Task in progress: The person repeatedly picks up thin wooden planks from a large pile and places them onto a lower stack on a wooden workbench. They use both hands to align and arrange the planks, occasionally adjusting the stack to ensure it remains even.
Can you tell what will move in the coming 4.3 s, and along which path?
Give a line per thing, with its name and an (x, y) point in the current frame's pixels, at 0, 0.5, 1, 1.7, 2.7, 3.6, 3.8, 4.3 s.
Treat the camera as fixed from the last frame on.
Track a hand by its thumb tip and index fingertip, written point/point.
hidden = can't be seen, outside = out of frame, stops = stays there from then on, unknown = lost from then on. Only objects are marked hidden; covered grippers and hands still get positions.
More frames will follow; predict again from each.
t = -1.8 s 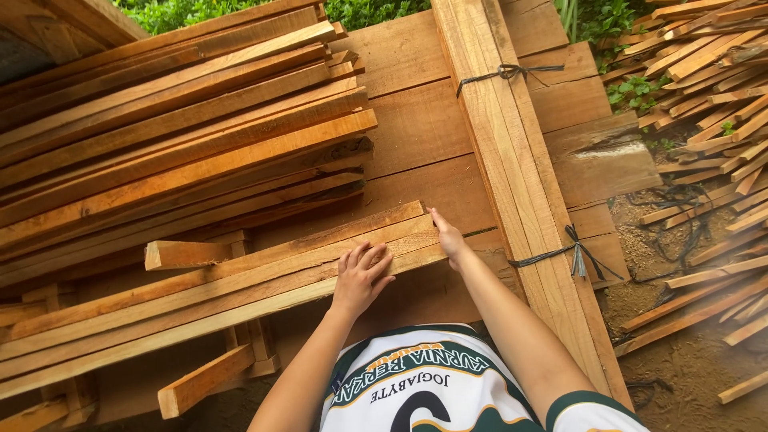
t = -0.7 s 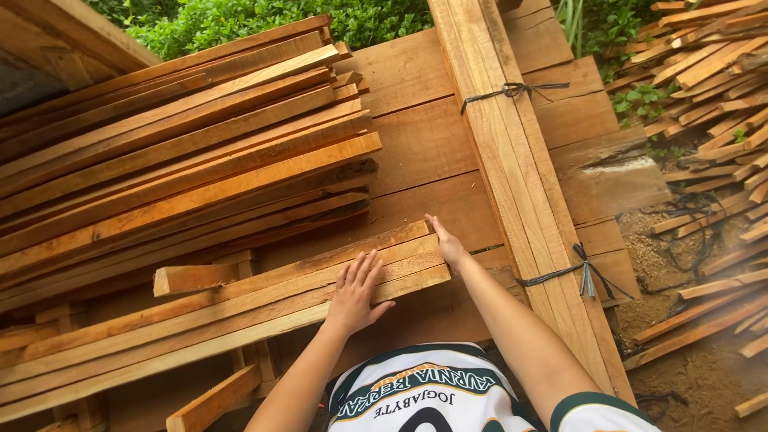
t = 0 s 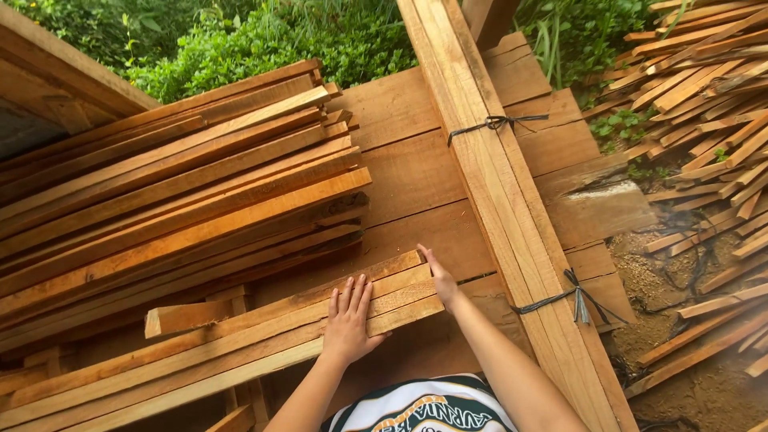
left hand: (387, 334)/(367, 283) (386, 336)/(369, 282) (384, 334)/(373, 283) (387, 334)/(387, 298) (401, 332)/(390, 288) (404, 326)/(406, 300) (394, 333)/(385, 295) (260, 337)/(257, 316)
right hand: (431, 252)/(416, 244) (444, 252)/(426, 252) (439, 259)/(427, 257) (423, 284)/(430, 280) (420, 250)/(417, 242) (422, 263)/(419, 253) (417, 258)/(424, 245) (309, 332)/(309, 305)

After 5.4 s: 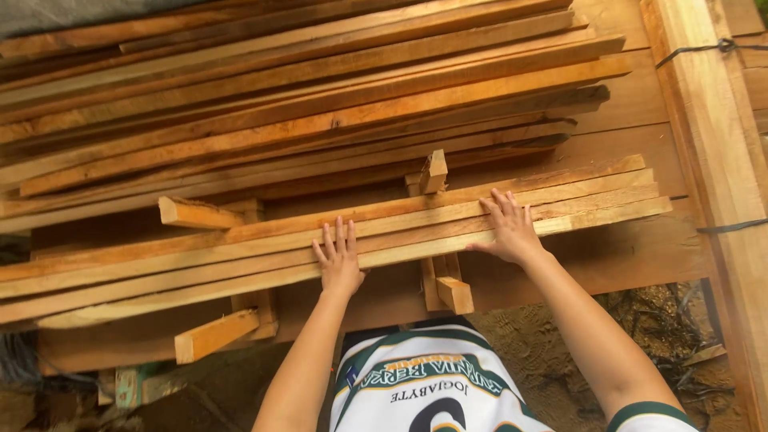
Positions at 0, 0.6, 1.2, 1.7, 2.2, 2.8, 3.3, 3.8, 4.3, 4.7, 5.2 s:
small stack of long thin wooden planks: (300, 252) (310, 256) (315, 256) (311, 254) (312, 263) (313, 260) (315, 259) (316, 251) (317, 260) stops
left hand: (359, 274)/(349, 222) (330, 287)/(319, 238) (333, 284)/(333, 247) (289, 273)/(309, 283) (278, 252)/(305, 249) (285, 258)/(300, 268) (281, 255)/(301, 264) (300, 259)/(315, 283) (362, 201)/(348, 211) (358, 200)/(350, 213) (358, 213)/(342, 197)
right hand: (468, 250)/(481, 199) (352, 286)/(350, 226) (357, 283)/(341, 236) (309, 234)/(344, 219) (305, 234)/(342, 218) (388, 269)/(384, 285) (422, 231)/(415, 236) (421, 230)/(414, 239) (431, 228)/(422, 243) (429, 216)/(420, 239) (432, 227)/(421, 247)

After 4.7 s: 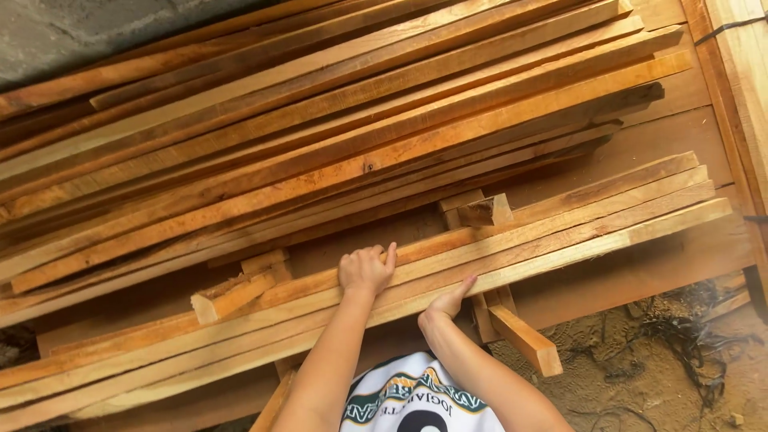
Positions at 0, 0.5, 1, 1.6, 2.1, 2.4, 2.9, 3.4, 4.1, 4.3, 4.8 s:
small stack of long thin wooden planks: (336, 302) (334, 297) (334, 294) (334, 294) (351, 298) (349, 299) (342, 300) (348, 297) (350, 296) (346, 296) (342, 320)
left hand: (391, 248)/(379, 257) (393, 263)/(372, 244) (378, 374)/(384, 367) (157, 414)/(172, 421) (182, 369)/(210, 349) (134, 417)/(194, 368) (125, 410)/(179, 372) (129, 412)/(177, 383) (312, 431)/(328, 428) (343, 353)/(349, 354) (334, 329)/(343, 337)
right hand: (478, 269)/(459, 282) (482, 279)/(459, 289) (417, 328)/(412, 328) (188, 377)/(188, 356) (133, 327)/(204, 305) (119, 331)/(188, 307) (73, 345)/(152, 322) (136, 322)/(152, 308) (331, 308)/(350, 279) (335, 308)/(355, 285) (339, 321)/(359, 295)

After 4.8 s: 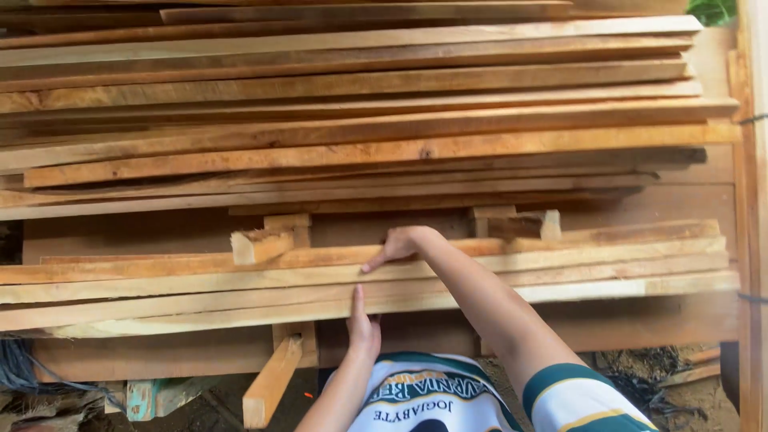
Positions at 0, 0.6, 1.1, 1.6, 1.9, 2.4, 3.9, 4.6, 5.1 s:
small stack of long thin wooden planks: (346, 283) (348, 287) (348, 271) (342, 266) (349, 269) (346, 267) (346, 266) (343, 250) (343, 250)
left hand: (359, 281)/(358, 294) (354, 283)/(362, 280) (349, 270)/(350, 278) (331, 274)/(338, 278) (341, 271)/(344, 284) (401, 269)/(393, 246) (405, 244)/(395, 226) (384, 269)/(377, 253) (267, 307)/(248, 280)
right hand: (368, 274)/(384, 256) (364, 260)/(377, 249) (353, 253)/(370, 223) (473, 281)/(446, 291) (493, 268)/(467, 276) (424, 248)/(432, 232) (410, 253)/(419, 230) (405, 252)/(416, 230) (334, 305)/(364, 254)

